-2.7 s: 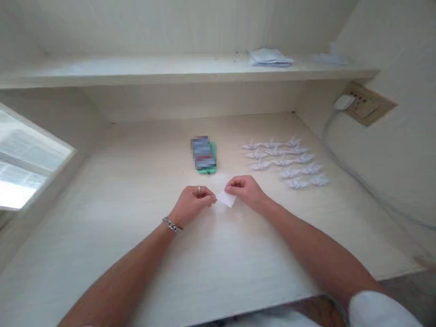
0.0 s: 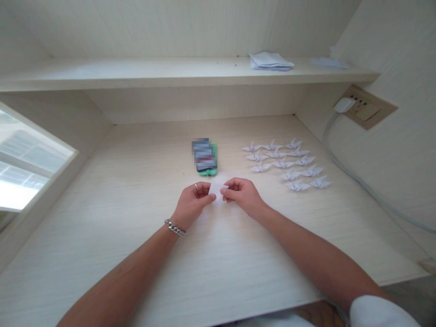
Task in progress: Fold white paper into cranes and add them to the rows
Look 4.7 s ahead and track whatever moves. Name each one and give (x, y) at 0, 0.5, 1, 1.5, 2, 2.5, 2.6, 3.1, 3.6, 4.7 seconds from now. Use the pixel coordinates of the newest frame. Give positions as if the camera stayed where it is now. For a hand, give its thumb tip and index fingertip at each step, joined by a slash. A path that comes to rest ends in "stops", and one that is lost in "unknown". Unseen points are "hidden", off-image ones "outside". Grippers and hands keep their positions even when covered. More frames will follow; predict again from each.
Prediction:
left hand: (219, 197)/(217, 191) (219, 196)/(217, 192) (218, 196)/(217, 194) (215, 195)/(216, 195) (214, 195)/(217, 195) (217, 197)/(220, 198) (217, 198)/(220, 200) (217, 198)/(219, 196) (216, 192)/(215, 190) (221, 199)/(217, 187)

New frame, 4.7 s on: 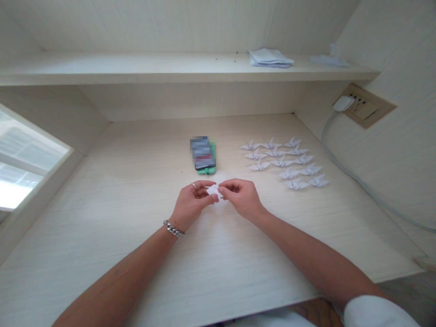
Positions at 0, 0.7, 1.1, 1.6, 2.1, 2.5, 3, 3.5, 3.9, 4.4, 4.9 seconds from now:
left hand: (220, 198)/(215, 186) (219, 193)/(214, 187) (214, 191)/(215, 185) (217, 195)/(213, 186) (220, 197)/(217, 189) (215, 193)/(211, 184) (218, 193)/(215, 193) stops
right hand: (219, 189)/(217, 189) (216, 192)/(216, 191) (217, 190)/(217, 189) (215, 195)/(216, 195) (217, 195)/(217, 196) stops

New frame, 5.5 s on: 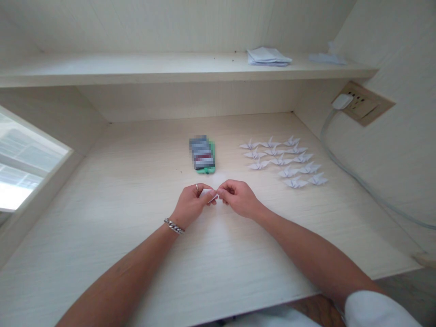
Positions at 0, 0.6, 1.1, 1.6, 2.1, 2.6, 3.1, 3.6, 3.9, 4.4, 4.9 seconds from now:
small folded white paper: (212, 193) (211, 193) (212, 192) (212, 192) (212, 192) (212, 193) (211, 192) (201, 190) (210, 195) (202, 191) (211, 195)
left hand: (219, 192)/(215, 196) (216, 190)/(213, 194) (216, 189)/(213, 193) (215, 189)/(214, 194) (215, 189)/(213, 193) (217, 190)/(214, 195) (214, 189)/(214, 193) (209, 188)/(208, 191) (217, 194)/(215, 197) (212, 190)/(210, 194) (215, 193)/(214, 196)
right hand: (218, 190)/(219, 196) (217, 190)/(219, 194) (216, 191)/(216, 192) (217, 191)/(216, 191) (217, 192)/(215, 191) (217, 191)/(218, 193) (218, 189)/(219, 193) (226, 195)/(226, 198) (220, 195)/(219, 198) (227, 195)/(226, 198) (223, 197)/(221, 198)

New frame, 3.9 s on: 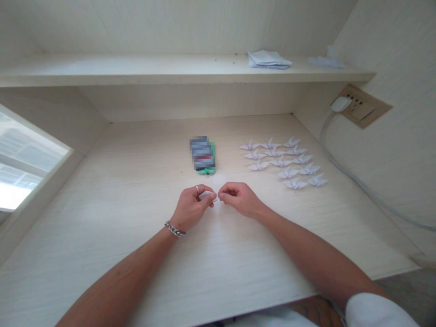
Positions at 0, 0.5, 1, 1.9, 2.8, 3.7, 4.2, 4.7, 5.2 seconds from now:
small folded white paper: (210, 195) (202, 192) (211, 195) (215, 203) (219, 199) (220, 197) (222, 194) (220, 197) (218, 199)
right hand: (220, 196)/(219, 199) (227, 196)/(226, 198) (223, 197)/(221, 199) (217, 192)/(217, 196) (221, 188)/(221, 191) (221, 187)/(222, 190) (225, 183)/(226, 185) (220, 187)/(221, 189) (219, 188)/(220, 190)

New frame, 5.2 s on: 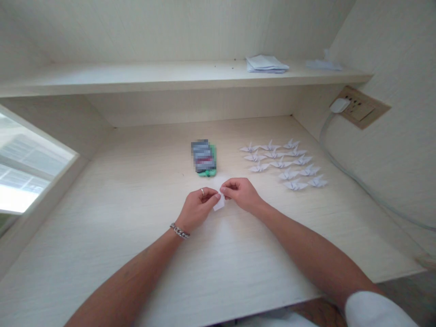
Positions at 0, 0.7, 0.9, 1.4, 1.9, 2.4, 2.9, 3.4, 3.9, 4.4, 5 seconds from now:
small folded white paper: (219, 201) (219, 198) (219, 199) (215, 187) (213, 193) (214, 193) (213, 196) (215, 205) stops
left hand: (219, 196)/(220, 198) (220, 196)/(220, 201) (221, 195)/(220, 199) (217, 189)/(211, 188) (216, 202)/(210, 185) (213, 197)/(214, 188) (211, 196)/(212, 199) (213, 201)/(212, 203) (213, 202)/(213, 205) (216, 205)/(214, 203) (215, 207)/(212, 199)
right hand: (220, 190)/(221, 192) (220, 182)/(220, 189) (217, 189)/(220, 194) (216, 191)/(217, 192) (217, 197)/(215, 190) (217, 199)/(213, 189) (219, 191)/(217, 201) (214, 197)/(215, 203) (219, 196)/(218, 201) (217, 200)/(215, 197) (216, 202)/(216, 198)

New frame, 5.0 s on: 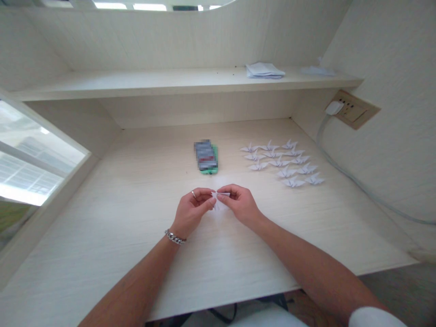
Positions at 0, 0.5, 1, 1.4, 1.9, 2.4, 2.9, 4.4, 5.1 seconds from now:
left hand: (216, 201)/(214, 194) (216, 199)/(212, 192) (219, 204)/(216, 199) (219, 207)/(218, 200) (219, 207)/(217, 199) (219, 204)/(217, 197) (211, 199)/(211, 189) (209, 195)/(201, 187) (210, 199)/(211, 184)

